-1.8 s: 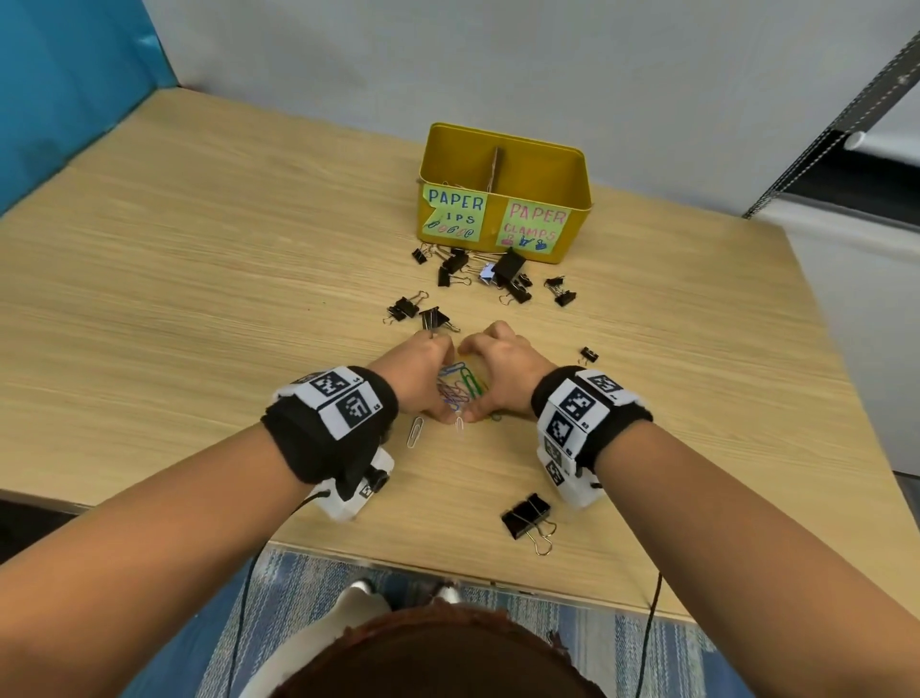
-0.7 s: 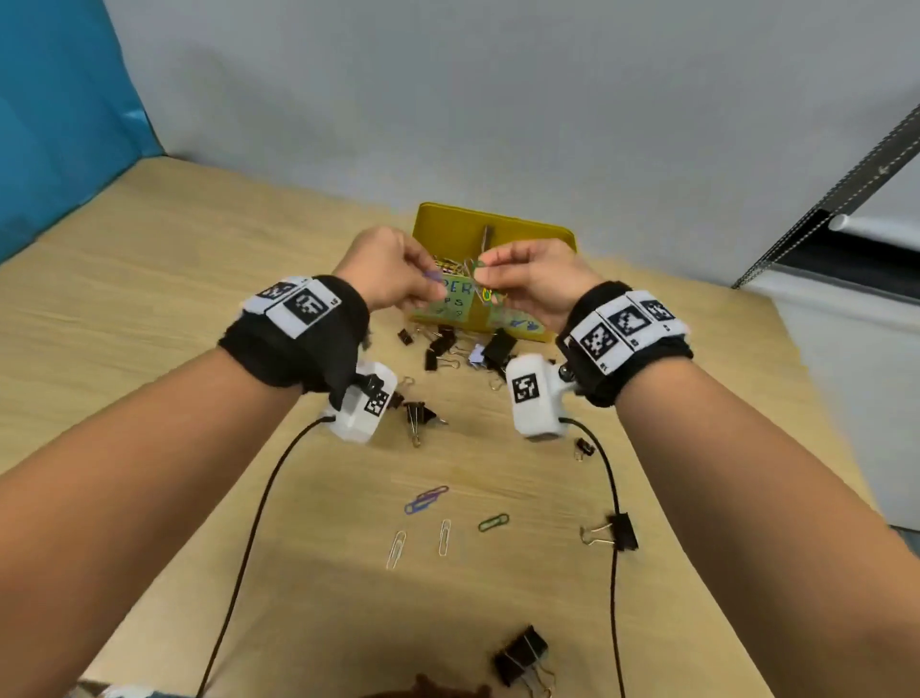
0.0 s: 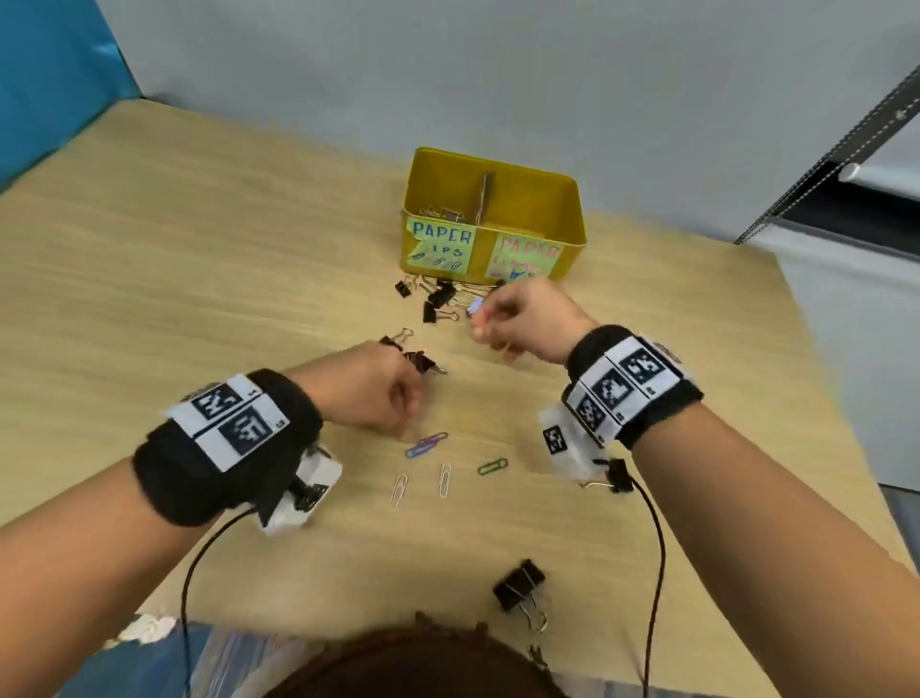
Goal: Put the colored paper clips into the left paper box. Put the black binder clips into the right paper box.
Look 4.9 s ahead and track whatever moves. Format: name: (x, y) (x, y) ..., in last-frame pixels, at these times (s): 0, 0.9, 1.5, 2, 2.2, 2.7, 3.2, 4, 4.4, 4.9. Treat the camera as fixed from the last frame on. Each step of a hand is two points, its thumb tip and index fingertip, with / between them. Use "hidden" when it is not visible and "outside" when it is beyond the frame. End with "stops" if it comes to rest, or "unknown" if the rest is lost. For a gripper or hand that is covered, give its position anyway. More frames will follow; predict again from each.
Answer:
purple and blue paper clips: (425, 445) (435, 451) (416, 447) (400, 420) (403, 375) hidden hidden hidden hidden hidden
green paper clip: (493, 466) (451, 427) (444, 477) (443, 476) (452, 419) hidden hidden hidden hidden hidden
black binder clip: (618, 475) (618, 475) (618, 475) (618, 475) (618, 475) (618, 475) (618, 475) (593, 467) (564, 437) (541, 203)
black binder clip: (420, 361) (420, 361) (420, 361) (420, 361) (420, 361) (420, 361) (420, 361) (450, 361) (466, 361) (520, 178)
left hand: (406, 429)/(416, 418) (428, 446)/(431, 441) (404, 453)/(411, 448) (384, 421)/(395, 419) (389, 383)/(397, 377) (451, 187)/(451, 183) (459, 360)/(450, 300) (451, 389)/(460, 373) (464, 368)/(474, 347) (522, 182)/(535, 163)
right hand: (478, 332)/(472, 328) (457, 432)/(458, 420) (453, 484)/(429, 464) (446, 466)/(445, 465) (461, 417)/(457, 420) (462, 169)/(464, 160) (472, 413)/(482, 398) (599, 477)/(596, 436) (569, 445)/(566, 416) (551, 195)/(567, 157)

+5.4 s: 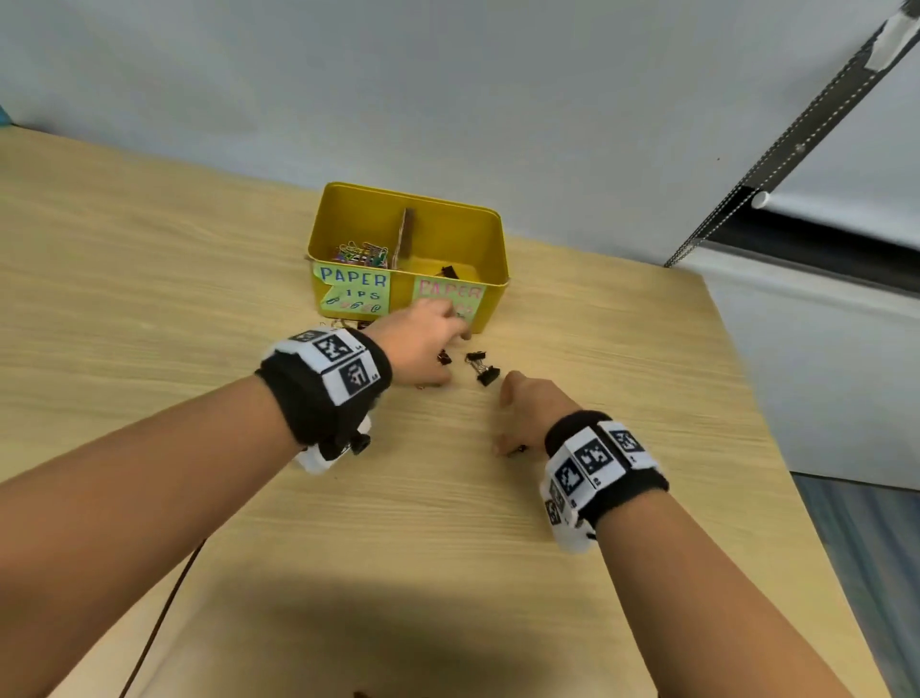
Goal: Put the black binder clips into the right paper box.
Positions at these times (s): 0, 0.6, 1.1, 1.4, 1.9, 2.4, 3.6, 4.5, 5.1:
large black binder clip: (419, 355) (417, 366) (455, 198) hidden hidden hidden hidden hidden hidden
small black binder clip: hidden hidden hidden (360, 327) (360, 327) (360, 327) (340, 357) (379, 349) (358, 358)
left hand: (458, 378)/(467, 333) (423, 383)/(431, 357) (481, 214)/(472, 169) (374, 274)/(355, 250) (318, 400)/(336, 350) (342, 396)/(345, 382) (341, 359)/(347, 340) (378, 354)/(376, 349) (352, 366)/(359, 348)
right hand: (497, 451)/(504, 405) (480, 373)/(462, 357) (504, 194)/(493, 184) (461, 237)/(450, 228) (429, 392)/(416, 362) (429, 393)/(424, 386) (375, 343)/(365, 339) (405, 277)/(399, 275) (383, 381)/(372, 339)

